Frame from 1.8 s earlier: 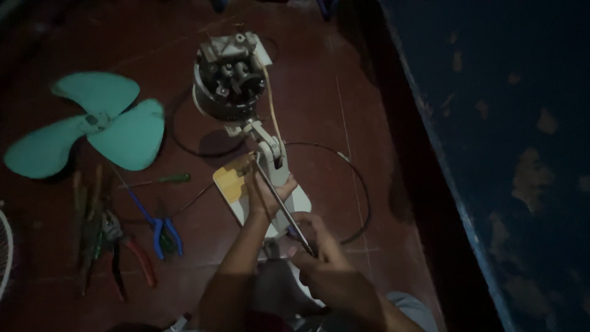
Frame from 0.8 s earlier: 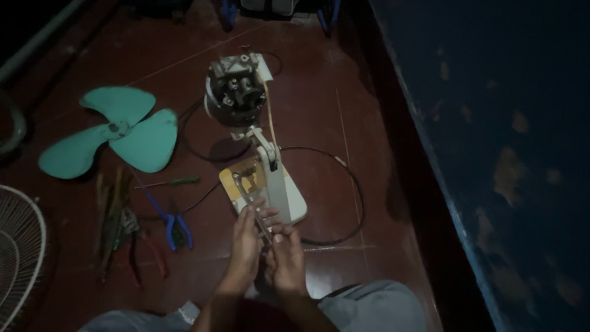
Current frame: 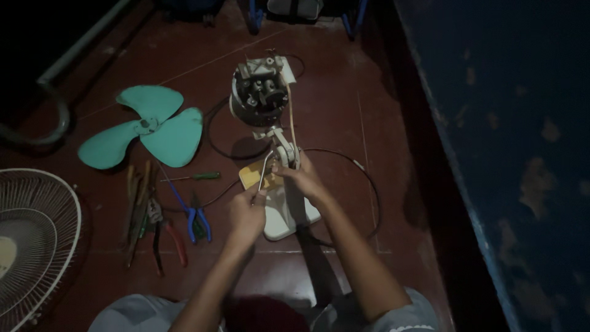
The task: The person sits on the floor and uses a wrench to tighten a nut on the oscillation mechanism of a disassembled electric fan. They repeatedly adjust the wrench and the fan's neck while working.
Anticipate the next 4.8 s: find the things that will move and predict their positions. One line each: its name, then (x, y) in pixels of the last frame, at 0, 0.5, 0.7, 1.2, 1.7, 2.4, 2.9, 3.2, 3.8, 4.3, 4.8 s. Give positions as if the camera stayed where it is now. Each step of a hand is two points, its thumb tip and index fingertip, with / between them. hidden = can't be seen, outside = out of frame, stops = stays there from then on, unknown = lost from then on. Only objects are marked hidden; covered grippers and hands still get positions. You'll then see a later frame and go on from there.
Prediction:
silver offset ring wrench: (259, 191) (258, 197) (261, 198) (265, 202) (277, 209) (283, 212) (287, 212) (288, 218) (297, 215) (304, 210) (308, 195)
left hand: (263, 191)/(258, 183) (265, 193)/(266, 189) (267, 190)/(265, 179) (269, 192)/(266, 181) (281, 196)/(284, 202) (283, 200)/(285, 192) (297, 261)/(287, 183) (317, 253)/(304, 217) (351, 268)/(339, 259) (341, 244)/(335, 250) (328, 227)/(335, 225)
right hand: (272, 170)/(281, 151) (278, 169)/(282, 152) (279, 168)/(281, 152) (280, 168)/(281, 152) (276, 174)/(281, 156) (298, 149)/(289, 145) (301, 148)/(295, 152) (299, 149)/(293, 149) (297, 145)/(287, 147) (298, 143)/(289, 147) (302, 142)/(289, 144)

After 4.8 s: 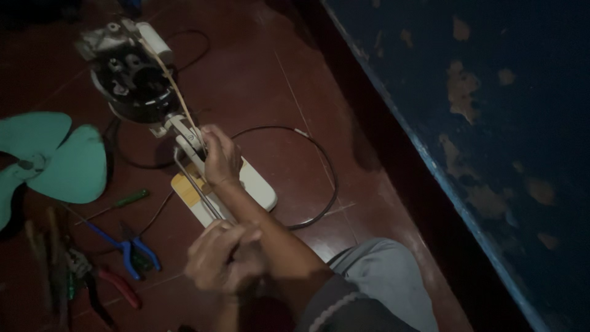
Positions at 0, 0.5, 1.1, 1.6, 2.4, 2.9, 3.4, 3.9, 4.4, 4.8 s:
silver offset ring wrench: (205, 198) hidden hidden hidden (109, 148) (120, 137) (127, 130) (149, 124) (149, 124) (159, 131)
white fan body with exposed motor: (187, 138) (182, 136) (175, 145) (183, 141) (180, 137) (183, 141) (175, 146) stops
left hand: (244, 226)/(253, 222) (136, 89)/(140, 112) (139, 117)/(150, 134) (177, 100)/(158, 128) (52, 10)/(70, 68) outside/(33, 24) outside outside/(79, 5) outside/(87, 7) outside/(90, 7)
right hand: (208, 130)/(197, 137) (204, 133)/(195, 129) (175, 131)/(177, 141) (169, 124)/(178, 133) (184, 138)/(180, 144) (187, 149)/(188, 152) (178, 148)/(182, 141) (151, 165)/(194, 140) (155, 170)/(193, 143) (146, 165)/(187, 143)

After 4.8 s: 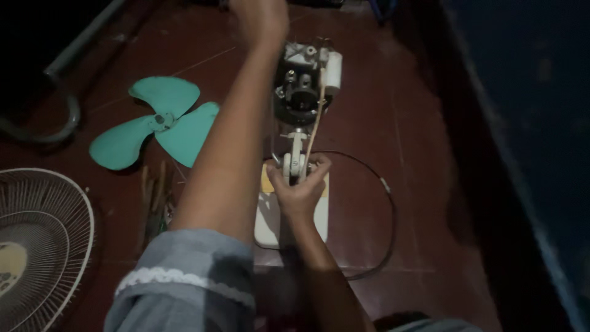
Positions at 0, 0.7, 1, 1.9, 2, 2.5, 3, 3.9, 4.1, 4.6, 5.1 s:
silver offset ring wrench: (274, 134) (269, 135) (267, 136) (244, 127) (246, 138) (235, 139) hidden hidden hidden (231, 203) (269, 217)
left hand: (264, 3)/(267, 20) outside/(292, 26) outside/(271, 20) (190, 8)/(211, 40) (192, 19)/(214, 55) (179, 13)/(206, 59) (231, 121)/(254, 158) (275, 212)/(276, 226) (206, 213)/(212, 232) (220, 226)/(198, 210) (266, 210)/(270, 199)
right hand: (269, 166)/(306, 157) (307, 164)/(282, 166) (309, 161)/(289, 179) (311, 160)/(296, 180) (311, 159)/(298, 181) (310, 158)/(295, 181) (308, 157)/(288, 175) stops

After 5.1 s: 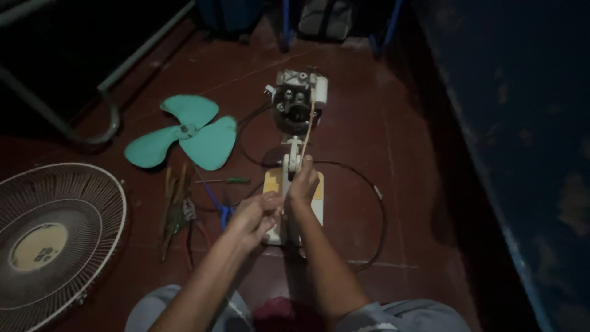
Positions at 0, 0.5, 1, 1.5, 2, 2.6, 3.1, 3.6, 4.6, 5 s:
silver offset ring wrench: (277, 207) (253, 209) (227, 210) (200, 212) (219, 204) (244, 194) (254, 201) (269, 201) (250, 201) (254, 201)
left hand: (275, 201)/(278, 193) (252, 288)/(255, 284) (255, 308)/(256, 306) (193, 228)/(190, 217) (258, 259)/(265, 268) (238, 206)/(248, 204) (250, 209)/(258, 209) (265, 213)/(267, 212) (246, 209)/(242, 209) (246, 224)/(247, 214)
right hand: (310, 158)/(294, 169) (310, 159)/(302, 180) (313, 160)/(296, 176) (311, 162)/(294, 171) (311, 159)/(295, 170) (311, 162)/(291, 173) stops

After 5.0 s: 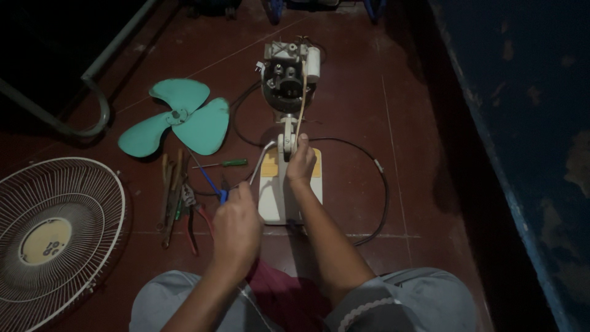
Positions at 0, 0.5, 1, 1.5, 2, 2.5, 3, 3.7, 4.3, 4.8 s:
silver offset ring wrench: (252, 182) (259, 182) (254, 191) (258, 186) (269, 167) (250, 111) (250, 105) (262, 103) (269, 102) (271, 106)
left hand: (245, 205)/(245, 195) (257, 217)/(253, 183) (239, 217)/(248, 196) (250, 212)/(247, 214) (235, 183)/(242, 202) (203, 18)/(223, 57) (208, 7)/(224, 46) outside/(258, 1) (265, 18)/(262, 29) (269, 23)/(266, 32)
right hand: (305, 134)/(287, 149) (303, 133)/(290, 153) (302, 131)/(289, 150) (302, 132)/(291, 155) (305, 133)/(291, 152) (302, 132)/(287, 151) (276, 144)/(283, 140) (271, 153)/(284, 141) (283, 161)/(290, 147) (282, 162)/(290, 148)

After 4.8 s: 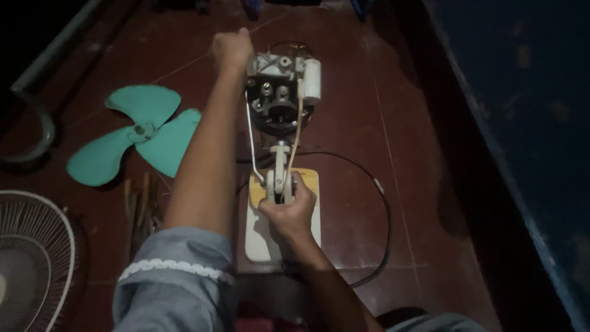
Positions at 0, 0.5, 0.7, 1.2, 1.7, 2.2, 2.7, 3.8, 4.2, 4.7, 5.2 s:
silver offset ring wrench: (250, 124) (237, 133) (234, 126) (216, 137) (238, 183) (271, 249) hidden hidden hidden hidden (260, 159)
white fan body with exposed motor: (280, 167) (278, 176) (281, 173) (280, 170) (274, 169) (268, 190) (276, 173) (275, 170) (277, 169) (276, 174) (283, 169)
left hand: (245, 31)/(242, 41) (213, 31)/(221, 48) (214, 34)/(219, 44) (150, 27)/(167, 41) (304, 222)/(297, 235) (340, 324)/(305, 326) (251, 62)/(244, 89) (254, 127)/(235, 174) (344, 194)/(307, 227) (298, 79)/(277, 132) outside/(245, 38)
right hand: (265, 199)/(273, 180) (279, 194)/(275, 184) (300, 186)/(278, 181) (300, 177)/(279, 177) (314, 200)/(300, 215) (322, 241)/(293, 262) (295, 178)/(274, 183) (292, 174)/(279, 186) (296, 173)/(280, 176) (300, 169)/(284, 167) (303, 169)/(294, 180)

